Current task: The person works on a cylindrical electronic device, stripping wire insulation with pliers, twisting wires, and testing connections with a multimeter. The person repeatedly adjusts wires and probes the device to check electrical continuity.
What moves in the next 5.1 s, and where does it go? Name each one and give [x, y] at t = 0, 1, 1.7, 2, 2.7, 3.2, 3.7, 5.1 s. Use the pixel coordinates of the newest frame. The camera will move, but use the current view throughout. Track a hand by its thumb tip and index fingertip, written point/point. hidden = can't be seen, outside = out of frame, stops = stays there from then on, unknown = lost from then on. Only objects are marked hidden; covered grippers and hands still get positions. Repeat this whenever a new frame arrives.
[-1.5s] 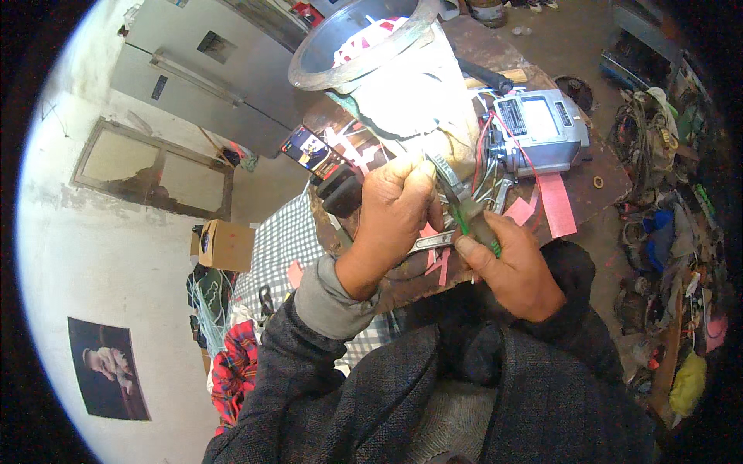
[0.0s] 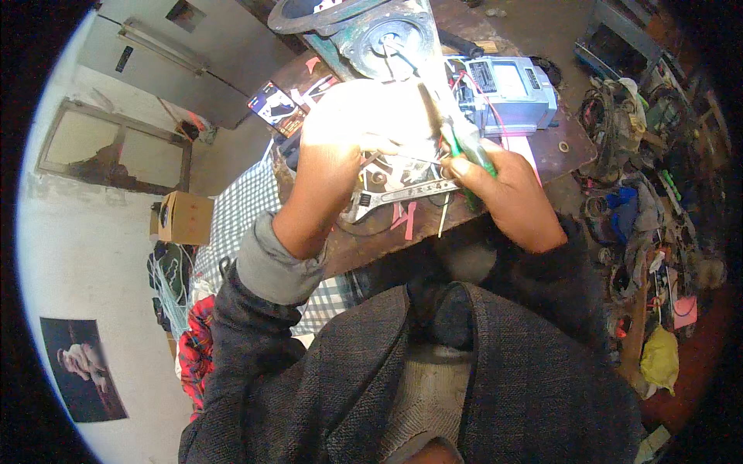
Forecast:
green-handled pliers: [461, 133] [447, 178] [425, 197] [426, 200] [440, 227] [442, 226] [454, 234] [385, 236]
left hand: [375, 113]/[384, 98] [393, 69]/[414, 59] [391, 81]/[397, 106] [402, 65]/[395, 103] [376, 67]/[387, 80] [375, 68]/[386, 85] [379, 83]/[387, 78] [333, 244]/[343, 228]
right hand: [457, 162]/[454, 164] [444, 208]/[441, 218] [416, 239]/[418, 218] [417, 242]/[413, 217] [440, 261]/[435, 252] [438, 261]/[432, 243] [449, 264]/[448, 252] [396, 270]/[407, 255]

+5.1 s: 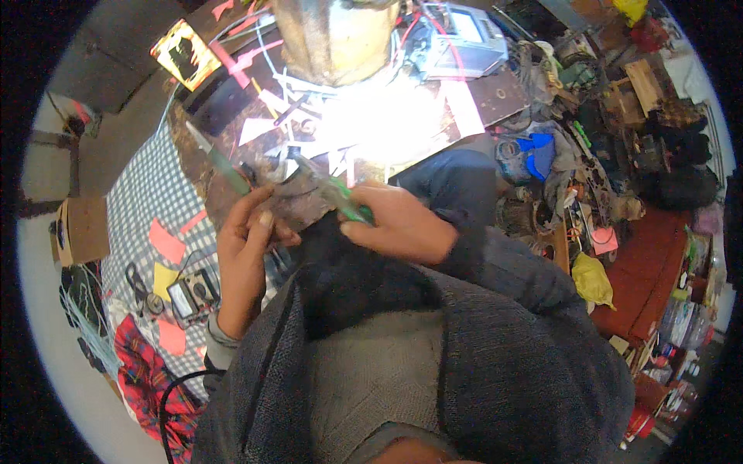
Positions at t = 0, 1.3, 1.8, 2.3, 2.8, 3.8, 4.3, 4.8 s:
green-handled pliers: [331, 191] [291, 149] stops
bunch of motor lead wires: hidden outside outside outside outside [386, 17] [398, 20] [375, 11]
left hand: [268, 212]/[273, 191] [261, 206]/[260, 181] [259, 212]/[256, 185] [279, 110]/[267, 69] [331, 9]/outside outside/[386, 30] [405, 10]/[407, 46] [363, 42]/[354, 2]
right hand: [350, 230]/[355, 211] [424, 169]/[419, 149] [444, 185]/[441, 167] [440, 188]/[439, 181] [445, 194]/[442, 186] stops

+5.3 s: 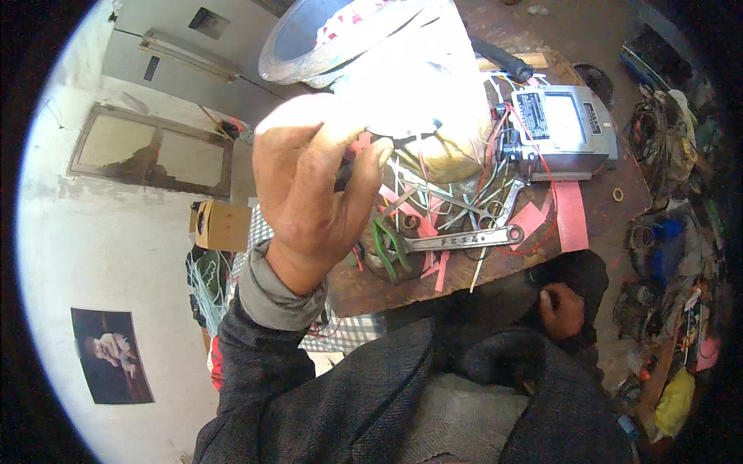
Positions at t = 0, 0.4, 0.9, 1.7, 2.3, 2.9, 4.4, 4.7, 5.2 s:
gray analog test meter: [562, 128] [562, 128] [562, 128] [562, 128] [562, 128] [562, 128] [554, 159] [562, 247] [492, 295]
red test lead with alligator clip: hidden hidden hidden hidden hidden hidden [352, 261] [352, 241] [294, 248]
left hand: [364, 140]/[356, 109] [391, 111]/[355, 22] [409, 105]/[382, 21] [387, 110]/[355, 20] [403, 105]/[361, 12] [434, 201]/[432, 180] [346, 288]/[384, 274] [370, 284]/[393, 268] [308, 271]/[325, 253]
right hand: [542, 296]/[546, 289] [545, 297]/[548, 291] [545, 295]/[548, 289] [547, 289]/[549, 288] [545, 288]/[549, 283] [601, 226]/[601, 224] [574, 163]/[536, 78] [606, 212]/[572, 125] [537, 152]/[545, 117]

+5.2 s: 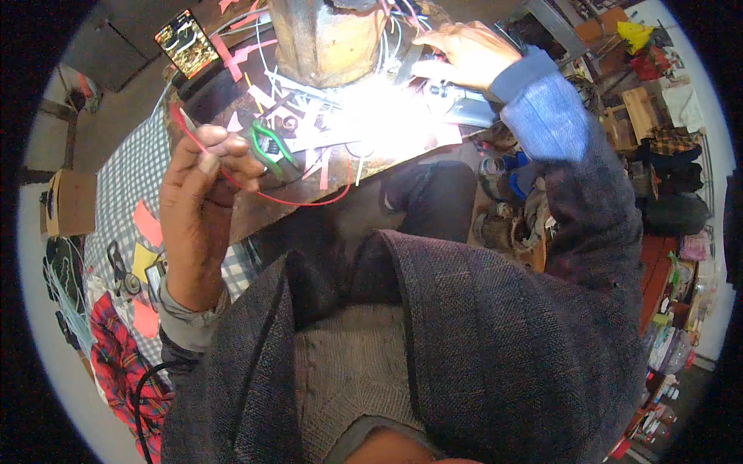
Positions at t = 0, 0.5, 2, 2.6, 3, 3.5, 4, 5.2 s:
red test lead with alligator clip: [186, 125] [169, 152] hidden hidden [324, 124] [107, 172] [237, 195] [276, 92]
black test lead with probe: hidden hidden hidden hidden [391, 163] [399, 170] [339, 210] hidden
silver adjustable wrench: [323, 139] hidden hidden [290, 140] [334, 102] [304, 123] stops
left hand: [201, 152]/[221, 131] [182, 172]/[199, 152] [300, 150]/[298, 139] [326, 167]/[324, 156] [320, 113]/[322, 96] [125, 163]/[157, 142] [249, 195]/[277, 190] [325, 103]/[345, 104]
right hand: [423, 61]/[429, 41] [422, 49]/[433, 39] [374, 125]/[371, 103] [404, 82]/[409, 75] [412, 161]/[401, 146] [418, 178]/[412, 159] [356, 212]/[349, 199] [428, 90]/[416, 88]

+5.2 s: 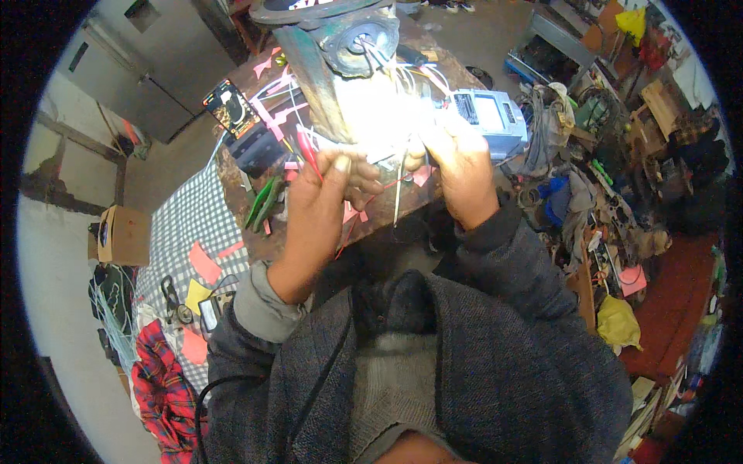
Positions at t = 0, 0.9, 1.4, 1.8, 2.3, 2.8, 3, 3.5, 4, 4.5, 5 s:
red test lead with alligator clip: [308, 151] [384, 160] [394, 172] [395, 167] hidden hidden hidden hidden hidden [398, 102] [398, 102]
black test lead with probe: hidden [426, 133] [425, 167] [417, 170] [425, 160] [414, 175] [413, 178] [409, 186] [417, 187] [396, 200] [506, 181]
left hand: [346, 157]/[364, 156] [386, 182]/[369, 194] [385, 196]/[392, 162] [383, 190]/[384, 162] [350, 138]/[346, 136] [350, 137]/[361, 117] [357, 152]/[365, 135] [373, 125]/[380, 118] [384, 223]/[383, 184] [396, 214]/[409, 202] [488, 198]/[498, 172]
right hand: [425, 135]/[417, 135] [424, 141]/[413, 142] [405, 177]/[407, 172] [405, 173]/[405, 168] [421, 165]/[406, 163] [412, 182]/[401, 181] [409, 184]/[403, 187] [401, 195]/[408, 197] [399, 196]/[396, 160] [531, 121]/[528, 107] [525, 124]/[519, 131]

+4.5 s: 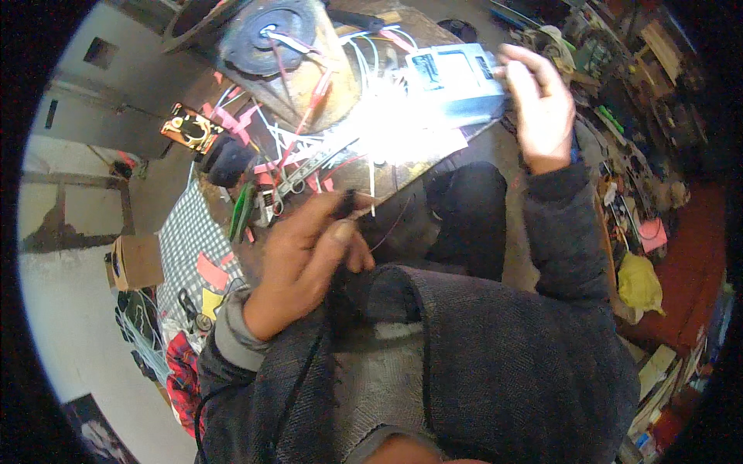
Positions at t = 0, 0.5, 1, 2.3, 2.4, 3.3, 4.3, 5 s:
black test lead with probe: [345, 205] [484, 156] [506, 149] [260, 75] [236, 60] [152, 33] [157, 32] [158, 30]
left hand: [344, 223]/[363, 203] [465, 179]/[473, 146] [492, 160]/[487, 138] [277, 116]/[279, 92] [245, 93]/[243, 70] [171, 29]/[167, 25] stops
right hand: [511, 75]/[505, 58] [513, 76]/[508, 84] [511, 101]/[511, 113] [502, 91]/[510, 114] [503, 90]/[510, 115] [505, 89]/[513, 115] [503, 88]/[507, 112] [502, 87]/[510, 107]

